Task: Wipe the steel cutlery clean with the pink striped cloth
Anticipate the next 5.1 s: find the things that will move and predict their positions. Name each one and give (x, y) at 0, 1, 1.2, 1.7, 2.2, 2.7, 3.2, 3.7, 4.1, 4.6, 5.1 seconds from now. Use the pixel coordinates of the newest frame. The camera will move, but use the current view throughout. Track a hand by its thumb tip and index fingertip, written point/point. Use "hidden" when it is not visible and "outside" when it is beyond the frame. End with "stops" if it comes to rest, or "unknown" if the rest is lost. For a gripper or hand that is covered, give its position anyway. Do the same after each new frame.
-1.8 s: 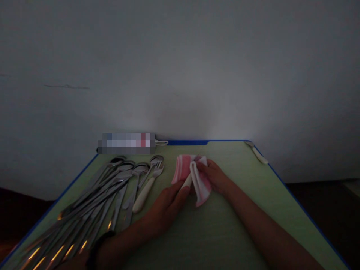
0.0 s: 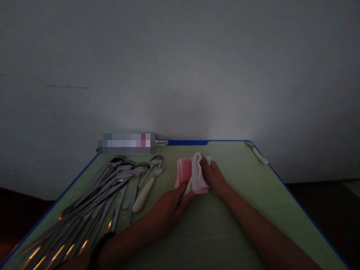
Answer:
pink and white striped cloth: (193, 173) (192, 174) (192, 170) (193, 175) (193, 176) (193, 178) (193, 170) (193, 172) (199, 159) (194, 167) (196, 163)
steel fork with cream handle: (190, 184) (192, 187) (192, 188) (190, 179) (189, 178) (188, 177) (195, 175) (194, 175) (198, 180) (193, 180) (197, 181)
left hand: (193, 194)/(196, 191) (195, 200)/(196, 199) (195, 198)/(196, 202) (192, 192)/(193, 203) (190, 188)/(195, 193) (191, 190)/(197, 184) (193, 192)/(193, 206) (194, 194)/(192, 204) (196, 203)/(190, 217) (193, 192)/(190, 209) (196, 199)/(191, 214)
right hand: (200, 158)/(196, 168) (201, 157)/(197, 162) (204, 154)/(197, 163) (197, 169)/(194, 167) (196, 167)/(194, 167) (195, 168)/(192, 170) (199, 162)/(194, 162) (199, 163)/(196, 164) (206, 153)/(204, 153) (202, 157)/(196, 159) (204, 154)/(199, 157)

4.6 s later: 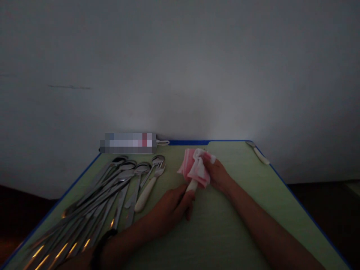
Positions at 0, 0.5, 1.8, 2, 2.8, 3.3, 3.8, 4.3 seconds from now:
left hand: (194, 192)/(192, 209) (198, 199)/(193, 214) (193, 190)/(192, 202) (195, 193)/(194, 204) (194, 190)/(192, 207) (193, 191)/(192, 206) (195, 195)/(193, 208) (196, 195)/(194, 210)
right hand: (203, 157)/(198, 158) (206, 154)/(201, 157) (201, 160)/(197, 159) (200, 161)/(196, 161) (202, 160)/(200, 159) (204, 162)/(201, 159) (200, 160)/(198, 162) (199, 164)/(199, 165)

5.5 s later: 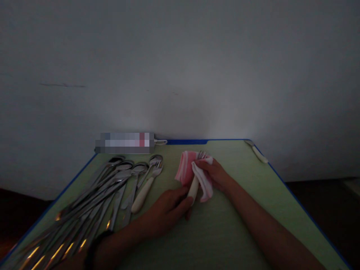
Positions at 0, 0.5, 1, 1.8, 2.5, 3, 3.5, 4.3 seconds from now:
pink and white striped cloth: (195, 172) (195, 171) (194, 172) (194, 171) (193, 169) (193, 169) (195, 170) (190, 163)
left hand: (194, 199)/(193, 210) (194, 198)/(191, 212) (195, 198)/(193, 209) (194, 195)/(195, 202) (193, 194)/(195, 197) (193, 197)/(194, 198) (192, 192)/(194, 196) (192, 195)/(191, 203)
right hand: (197, 164)/(196, 165) (198, 161)/(197, 164) (197, 163)/(195, 164) (196, 160)/(195, 164) (196, 158)/(195, 162) (195, 158)/(195, 163) (198, 163)/(195, 163) (197, 156)/(191, 158)

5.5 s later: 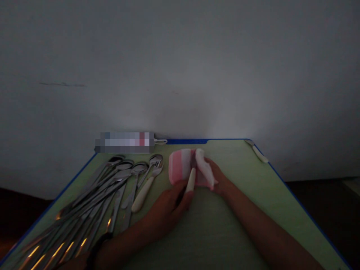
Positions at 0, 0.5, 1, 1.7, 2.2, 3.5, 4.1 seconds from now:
steel fork with cream handle: (192, 174) (194, 178) (192, 174) (197, 180) (194, 176) (196, 174) (196, 174)
left hand: (193, 194)/(194, 194) (195, 200)/(191, 204) (191, 189)/(191, 195) (196, 206)/(194, 206) (194, 197)/(192, 203) (193, 200)/(191, 212) (193, 199)/(192, 209)
right hand: (198, 159)/(194, 162) (199, 156)/(194, 169) (194, 163)/(188, 165) (203, 153)/(196, 154) (196, 156)/(193, 161) (200, 154)/(195, 158) (200, 154)/(194, 158)

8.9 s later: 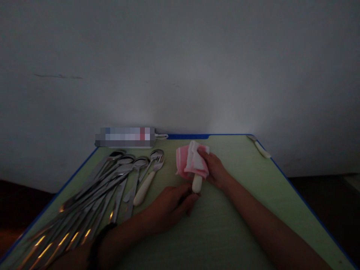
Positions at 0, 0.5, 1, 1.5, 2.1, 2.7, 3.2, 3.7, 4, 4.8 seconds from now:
pink and white striped cloth: (192, 160) (192, 160) (192, 160) (191, 160) (204, 149) (190, 159) (188, 161) (201, 161) (199, 165) (194, 158)
steel fork with cream handle: (198, 171) (198, 171) (198, 171) (193, 173) (193, 166) (193, 172) (191, 169) (202, 166) (201, 161) (194, 149)
left hand: (197, 197)/(194, 207) (196, 196)/(195, 205) (196, 195)/(195, 206) (194, 190)/(190, 201) (189, 180)/(185, 197) (193, 186)/(192, 191) (192, 183)/(192, 189) (195, 194)/(189, 205) (188, 169)/(184, 181) (184, 132)/(184, 138)
right hand: (199, 149)/(195, 155) (199, 149)/(194, 154) (200, 149)/(194, 155) (199, 152)/(196, 158) (216, 143)/(210, 141) (198, 153)/(193, 154) (195, 156)/(191, 158) (204, 151)/(202, 161) (201, 157)/(194, 160) (187, 146)/(187, 154)

